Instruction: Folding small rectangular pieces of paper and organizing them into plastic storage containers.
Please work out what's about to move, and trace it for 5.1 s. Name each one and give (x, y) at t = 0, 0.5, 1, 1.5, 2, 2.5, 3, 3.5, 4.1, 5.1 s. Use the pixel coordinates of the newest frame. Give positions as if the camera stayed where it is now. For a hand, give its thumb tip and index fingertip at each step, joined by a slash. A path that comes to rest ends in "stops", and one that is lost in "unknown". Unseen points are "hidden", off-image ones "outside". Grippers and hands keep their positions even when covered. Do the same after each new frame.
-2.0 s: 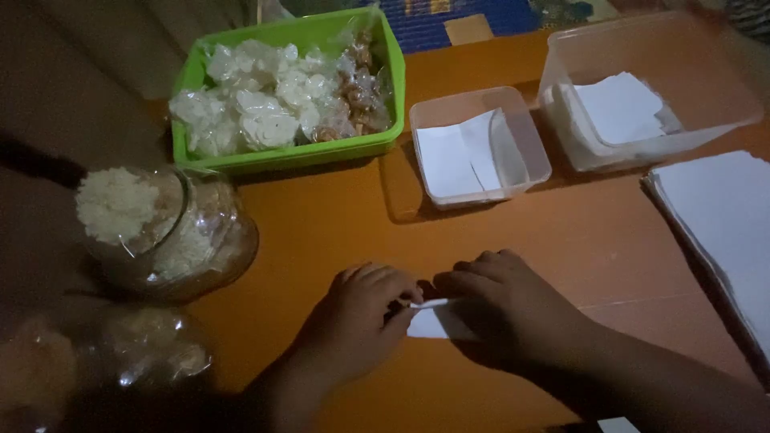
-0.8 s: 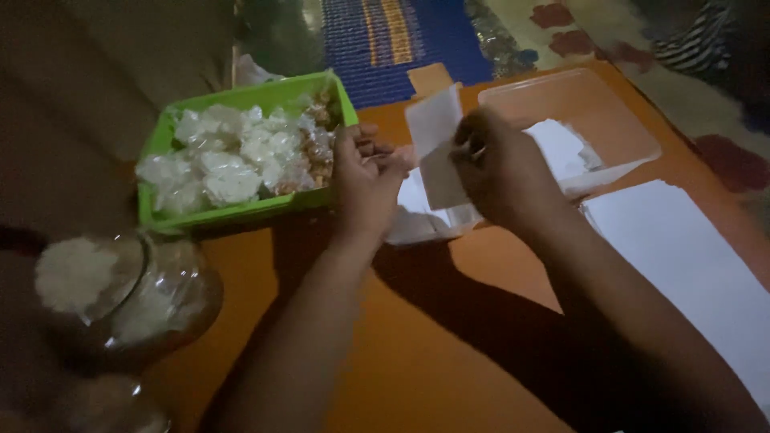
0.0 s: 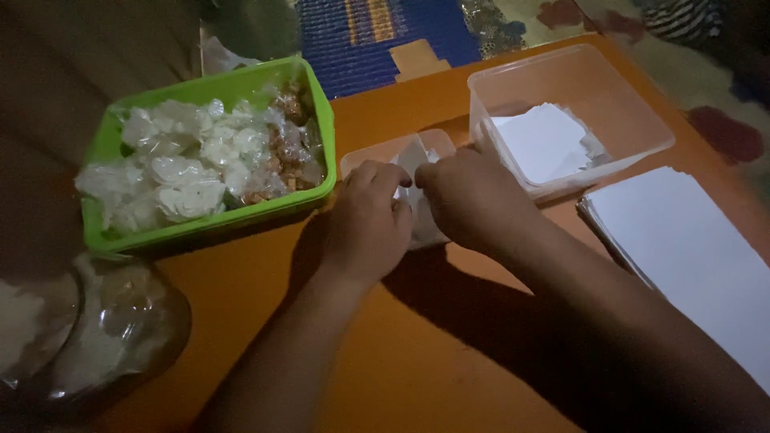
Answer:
folded white paper: (413, 174) (413, 177) (414, 177) (416, 172) (415, 168) (413, 167) (410, 173) (411, 171) (435, 189) (433, 193)
left hand: (395, 198)/(405, 181) (394, 199)/(398, 189) (397, 203)/(396, 195) (395, 203)/(396, 197) (394, 200)/(394, 197) (394, 199)/(395, 198) (397, 205)/(393, 201) (397, 206)/(396, 194) (463, 244)/(467, 196) (694, 305)/(724, 277)
right hand: (450, 194)/(436, 196) (452, 199)/(429, 183) (457, 197)/(439, 182) (452, 228)/(454, 226) (435, 226)/(435, 218) (450, 226)/(457, 221) (427, 195)/(433, 186) (433, 205)/(433, 192) (516, 253)/(489, 232) (724, 352)/(767, 310)

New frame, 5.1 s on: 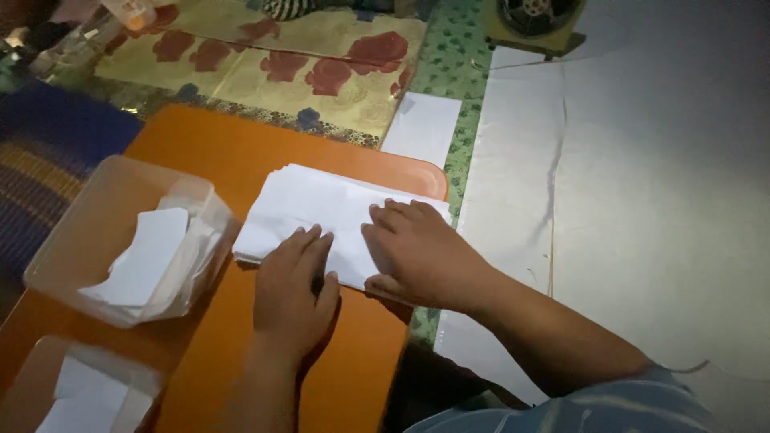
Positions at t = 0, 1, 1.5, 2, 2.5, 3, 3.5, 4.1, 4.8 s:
white paper sheet: (345, 229) (341, 245) (247, 383) outside outside outside outside outside outside
left hand: (333, 270)/(329, 236) (259, 276)/(248, 258) outside outside outside outside outside outside outside
right hand: (366, 286)/(365, 231) (382, 213)/(377, 205) (287, 382)/(270, 335) outside outside outside outside outside outside

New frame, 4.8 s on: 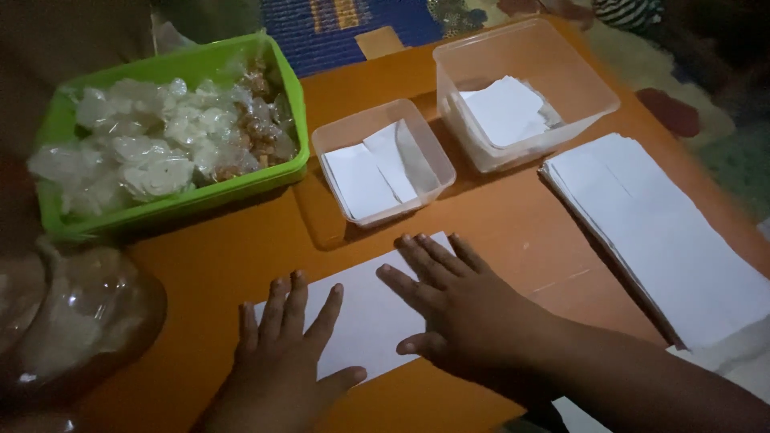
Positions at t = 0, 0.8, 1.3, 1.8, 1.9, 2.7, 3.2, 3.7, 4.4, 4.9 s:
white paper sheet: (363, 315) (367, 318) (367, 318) (367, 318) (367, 318) (369, 314) (365, 315) (355, 301) (354, 290) (346, 292)
left hand: (363, 370)/(338, 287) (285, 422)/(274, 292) (283, 419)/(273, 296) (294, 414)/(285, 292) (300, 409)/(299, 290) outside/(295, 344) (273, 386)/(288, 351) (272, 371)/(266, 358) (276, 336)/(264, 342) (279, 340)/(277, 307)
right hand: (398, 349)/(380, 270) (468, 310)/(428, 238) (474, 288)/(435, 237) (483, 322)/(440, 238) (474, 290)/(437, 237) (460, 340)/(438, 265) (441, 318)/(457, 329) (428, 329)/(432, 308) (446, 316)/(436, 253) (422, 286)/(443, 294)

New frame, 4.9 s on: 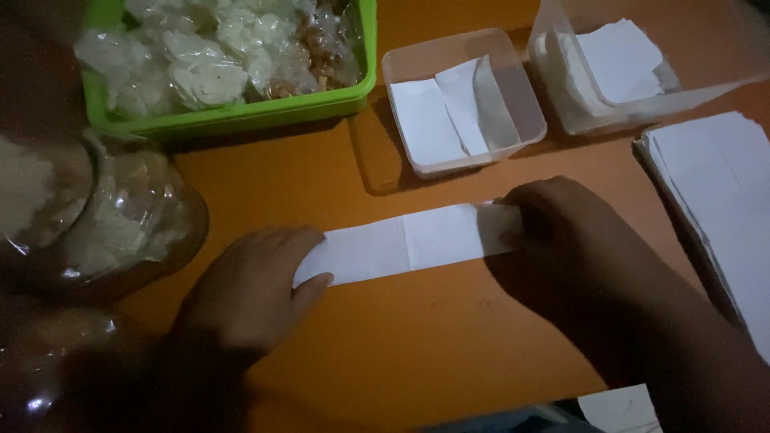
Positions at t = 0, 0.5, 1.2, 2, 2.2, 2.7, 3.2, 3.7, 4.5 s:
left hand: (325, 279)/(325, 245) (419, 370)/(420, 269) (423, 367)/(421, 265) (420, 367)/(426, 262) (419, 368)/(427, 263) (438, 376)/(425, 270) (367, 381)/(331, 294) (327, 301)/(307, 256) (323, 267)/(318, 261)
right hand: (499, 250)/(529, 264) (517, 250)/(481, 210) (436, 364)/(429, 262) (494, 289)/(521, 242) (489, 291)/(466, 227) (463, 315)/(439, 247) (462, 317)/(440, 246) (514, 261)/(489, 209) (494, 239)/(480, 238)

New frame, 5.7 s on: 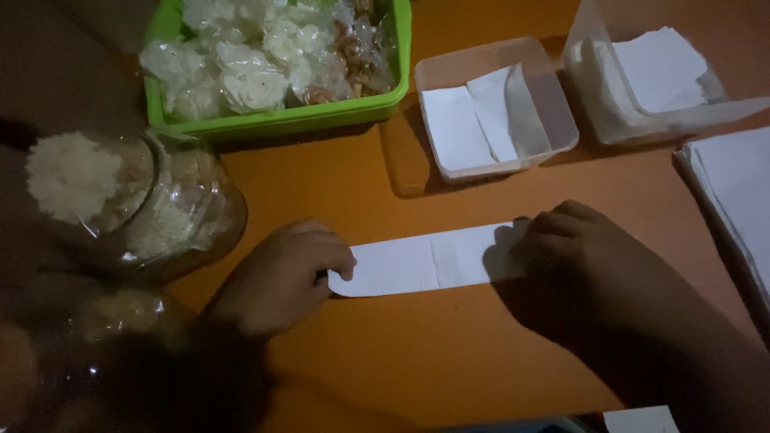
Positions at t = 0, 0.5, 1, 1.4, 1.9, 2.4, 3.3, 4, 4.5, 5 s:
white paper sheet: (433, 261) (431, 265) (413, 268) (444, 270) (474, 268) (476, 265) (457, 268) (451, 265) stops
left hand: (320, 278)/(346, 281) (315, 277)/(341, 282) (374, 268)/(379, 276) (410, 291)/(442, 249) (406, 279)/(405, 273) (412, 285)/(410, 260) (420, 296)/(412, 266) (409, 353)/(422, 273) (408, 347)/(423, 265) (406, 394)/(430, 282)
right hand: (503, 278)/(513, 280) (475, 301)/(442, 271) (458, 322)/(439, 277) (454, 332)/(441, 291) (452, 305)/(449, 299) (472, 310)/(473, 297) (460, 325)/(439, 281) (443, 355)/(415, 283) (450, 377)/(416, 309) (453, 377)/(417, 310)

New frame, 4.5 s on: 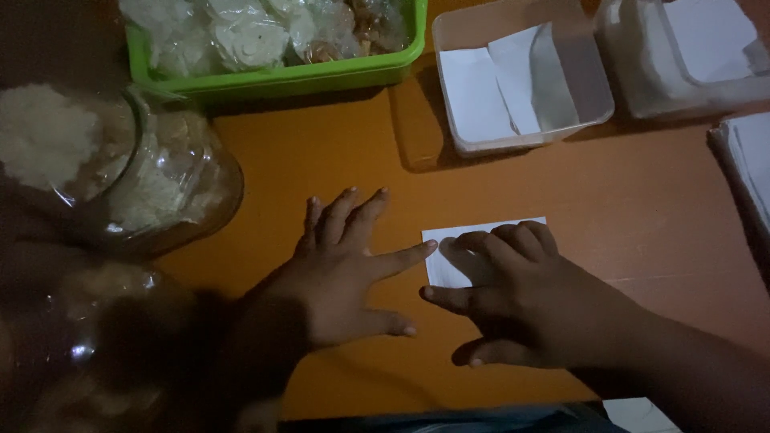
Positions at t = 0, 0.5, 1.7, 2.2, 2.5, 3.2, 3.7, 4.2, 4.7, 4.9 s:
white paper sheet: (464, 253) (464, 252) (475, 267) (523, 248) (617, 19) (582, 1) (559, 27) (547, 22) (556, 26) (549, 10)
left hand: (416, 332)/(433, 246) (413, 381)/(440, 264) (449, 256)/(440, 243) (481, 229)/(473, 218) (585, 55)/(550, 7) (558, 23)/(538, 8) (541, 38)/(543, 22) (524, 46)/(531, 39) (511, 21)/(543, 2) (528, 31)/(551, 5)
right hand: (461, 365)/(427, 294) (464, 365)/(427, 295) (484, 303)/(468, 235) (559, 236)/(561, 256) (671, 4)/(660, 68) (617, 22)/(601, 9) (581, 64)/(575, 47) (588, 65)/(571, 43) (616, 33)/outside (569, 78)/outside

